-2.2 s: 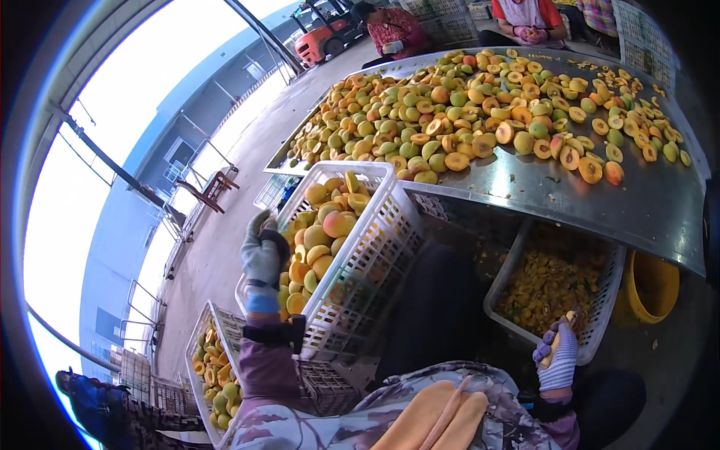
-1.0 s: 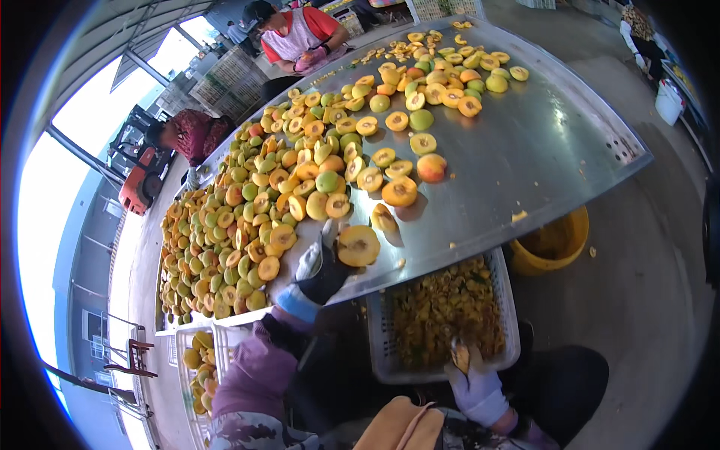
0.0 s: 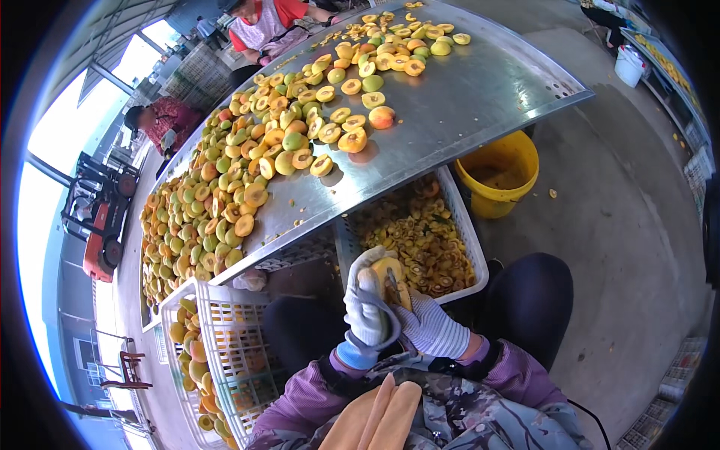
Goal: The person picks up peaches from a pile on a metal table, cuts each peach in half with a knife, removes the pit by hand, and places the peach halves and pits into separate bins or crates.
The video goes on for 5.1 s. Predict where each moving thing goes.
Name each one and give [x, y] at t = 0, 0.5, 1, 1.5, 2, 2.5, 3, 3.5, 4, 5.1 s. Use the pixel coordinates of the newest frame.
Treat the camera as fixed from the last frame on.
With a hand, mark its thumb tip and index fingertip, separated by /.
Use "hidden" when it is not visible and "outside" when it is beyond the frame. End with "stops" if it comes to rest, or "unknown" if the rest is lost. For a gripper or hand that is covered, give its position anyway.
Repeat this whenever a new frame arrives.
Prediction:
wooden-handled pitting knife: [402, 295] [397, 313] [390, 311] [428, 295] [451, 271] [415, 283] [399, 300] [401, 304] [397, 320] [431, 283]
yellow peach half: [386, 278] [395, 289] [382, 274] hidden hidden hidden hidden hidden hidden hidden
yellow peach half: [322, 165] [322, 165] [322, 165] [322, 165] [324, 164] [337, 212] [380, 281] [391, 280] [402, 291] hidden
left hand: [362, 277]/[380, 253] [403, 269]/[405, 286] [347, 244]/[387, 250] [161, 328]/[147, 321] [322, 175]/[319, 151] [334, 209]/[340, 204] [353, 266]/[375, 266] [367, 269]/[395, 261] [396, 272]/[417, 289] [308, 170]/[302, 160]
right hand: [390, 310]/[388, 298] [382, 326]/[381, 316] [389, 322]/[397, 340] [422, 278]/[419, 291] [438, 277]/[438, 283] [405, 295]/[420, 280] [392, 312]/[408, 294] [389, 317]/[395, 304] [385, 331]/[388, 341] [421, 290]/[422, 298]

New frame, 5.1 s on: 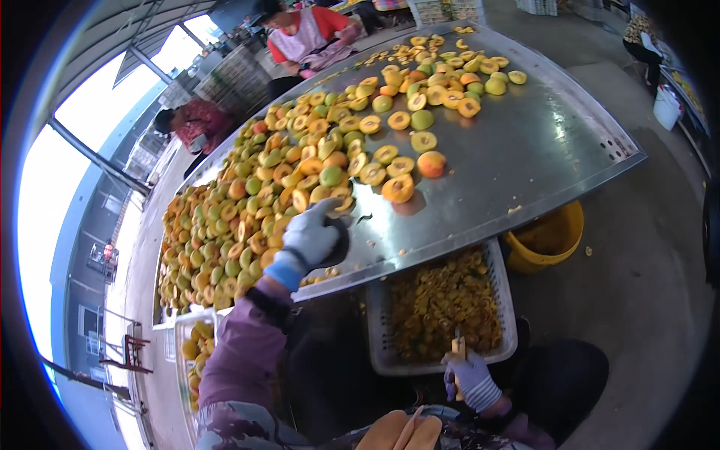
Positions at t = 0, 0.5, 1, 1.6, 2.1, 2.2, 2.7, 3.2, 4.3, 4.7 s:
wooden-handled pitting knife: [458, 351] [468, 340] [438, 363] [426, 377] [430, 391] [428, 390] [428, 393] [430, 397] [467, 370] [474, 361]
orange peach half: [397, 189] [403, 206] [417, 341] [420, 365] [429, 374] [432, 371] [435, 373] [439, 372] [162, 407] hidden
left hand: [345, 221]/[339, 206] [409, 216]/[393, 200] [386, 316]/[421, 317] [390, 345]/[431, 342] [417, 366]/[433, 350] [427, 365]/[437, 354] [426, 348]/[445, 355] [429, 350]/[452, 358] [157, 406]/[158, 399] [183, 295]/[182, 285]
right hand: [448, 357]/[447, 363] [455, 347]/[464, 346] [430, 375]/[450, 359] [416, 391]/[432, 373] [412, 407]/[409, 388] [408, 403]/[410, 385] [408, 401]/[406, 400] [411, 400]/[417, 408] [458, 351]/[461, 362] [465, 354]/[466, 362]

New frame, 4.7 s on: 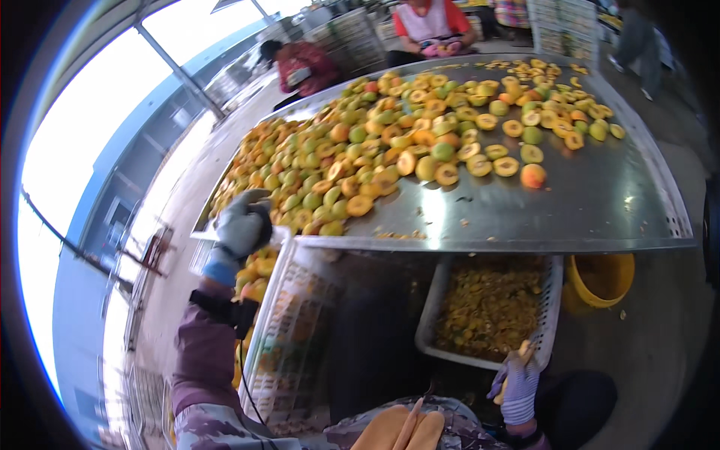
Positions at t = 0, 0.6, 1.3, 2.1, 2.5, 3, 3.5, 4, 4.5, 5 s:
wooden-handled pitting knife: [518, 362] [518, 355] [471, 351] [459, 365] [475, 376] [502, 364] [528, 357] [505, 349] [475, 357] [476, 372]
yellow peach half: hidden [425, 168] [467, 333] [476, 347] [483, 338] hidden hidden hidden hidden hidden
yellow peach half: [447, 174] [447, 174] [447, 174] [447, 174] [447, 174] [447, 174] [447, 174] [476, 242] [483, 340] [498, 350]
left hand: [264, 203]/[265, 194] [428, 183]/[425, 163] [455, 306]/[484, 315] [470, 320]/[484, 335] [472, 293]/[504, 326] [202, 291]/[196, 286] [429, 173]/[423, 166] [480, 247]/[484, 237] [466, 311]/[494, 324] [496, 328]/[499, 339]
right hand: [512, 353]/[509, 361] [506, 358]/[509, 354] [461, 363]/[485, 353] [442, 373]/[459, 360] [471, 390]/[459, 400] [503, 347]/[496, 358] [513, 359]/[518, 356] [493, 355]/[509, 347] [465, 366]/[485, 357] [459, 377]/[466, 361]

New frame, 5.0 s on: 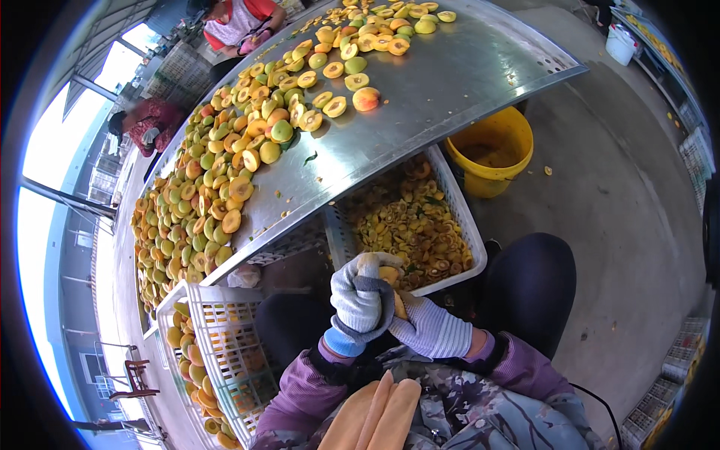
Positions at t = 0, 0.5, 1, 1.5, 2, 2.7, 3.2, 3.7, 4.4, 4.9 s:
wooden-handled pitting knife: [398, 306] [412, 286] [412, 283] [426, 269] [412, 278] [391, 292] [386, 304] [405, 289] [431, 279] [457, 253]
yellow peach half: [387, 276] [276, 274] hidden hidden hidden hidden hidden hidden hidden hidden
red-blushed peach half: [232, 222] [232, 222] [232, 222] [235, 216] [263, 211] [375, 274] [374, 284] [347, 263] hidden hidden
left hand: [370, 257]/[395, 263] [249, 280]/[265, 254] [169, 277]/[162, 264] [245, 225]/[233, 217] [249, 213]/[254, 197] [361, 270]/[376, 255] [331, 274]/[378, 265] [311, 253]/[349, 242] [148, 319]/[142, 313] [274, 162]/[263, 146]
right hand: [381, 320]/[383, 300] [401, 273]/[399, 291] [404, 292]/[407, 297] [413, 281]/[419, 280] [401, 294]/[410, 286] [385, 306]/[401, 291] [381, 318]/[390, 299] [397, 290]/[399, 305] [419, 276]/[424, 288] [442, 269]/[446, 258]

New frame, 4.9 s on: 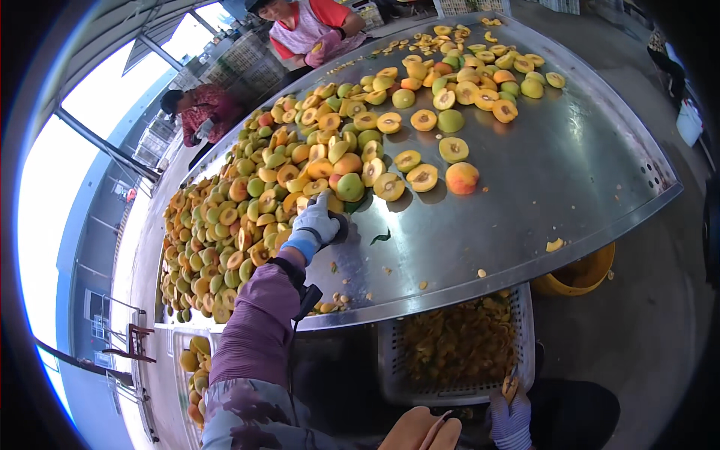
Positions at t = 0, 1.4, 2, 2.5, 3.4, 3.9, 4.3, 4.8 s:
wooden-handled pitting knife: [510, 388] [451, 411] [443, 431] outside [474, 406] [571, 393] [559, 338] [562, 340]
yellow-green peach half: [333, 202] [435, 431] [447, 425] [462, 415] hidden hidden hidden hidden
bunch of peach halves: hidden hidden hidden hidden [325, 183] [325, 183] [325, 183] [346, 171]
left hand: [335, 218]/[325, 192] [408, 416]/[447, 383] [439, 413]/[457, 396] [470, 415]/[465, 401] [181, 375]/[168, 362] [264, 215]/[249, 210] [318, 234]/[312, 217] [332, 142]/[318, 135]
right hand: [490, 401]/[498, 390] [439, 423]/[466, 406] [425, 442]/[422, 429] [427, 447]/outside [464, 405]/[460, 414] [554, 403]/[552, 406] [543, 349]/[541, 355] [550, 350]/[546, 350]

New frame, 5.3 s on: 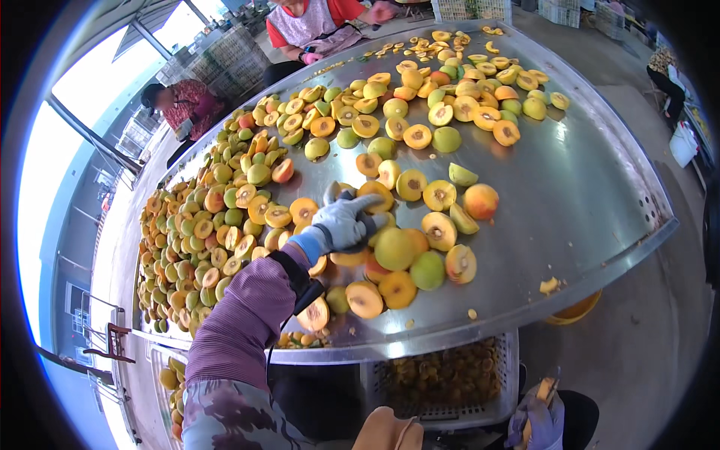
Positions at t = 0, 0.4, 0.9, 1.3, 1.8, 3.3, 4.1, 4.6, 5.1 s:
wooden-handled pitting knife: [542, 397] [527, 428] [492, 428] outside hidden outside [450, 434] [426, 445] [413, 444]
bunch of peach halves: [391, 238] [394, 272] stops
orange peach half: [363, 298] [362, 313] [361, 304] hidden hidden [359, 301] [373, 358] [410, 425] [405, 443]
left hand: [378, 220]/[377, 200] [371, 300]/[377, 272] [380, 345]/[378, 319] [377, 365]/[370, 333] [371, 360]/[365, 328] [361, 336]/[354, 309] [369, 368]/[387, 352] [388, 439]/[414, 412] outside/[415, 440]
right hand: [531, 396]/[529, 401] [512, 433]/[511, 428] [496, 438]/[512, 426] outside unknown

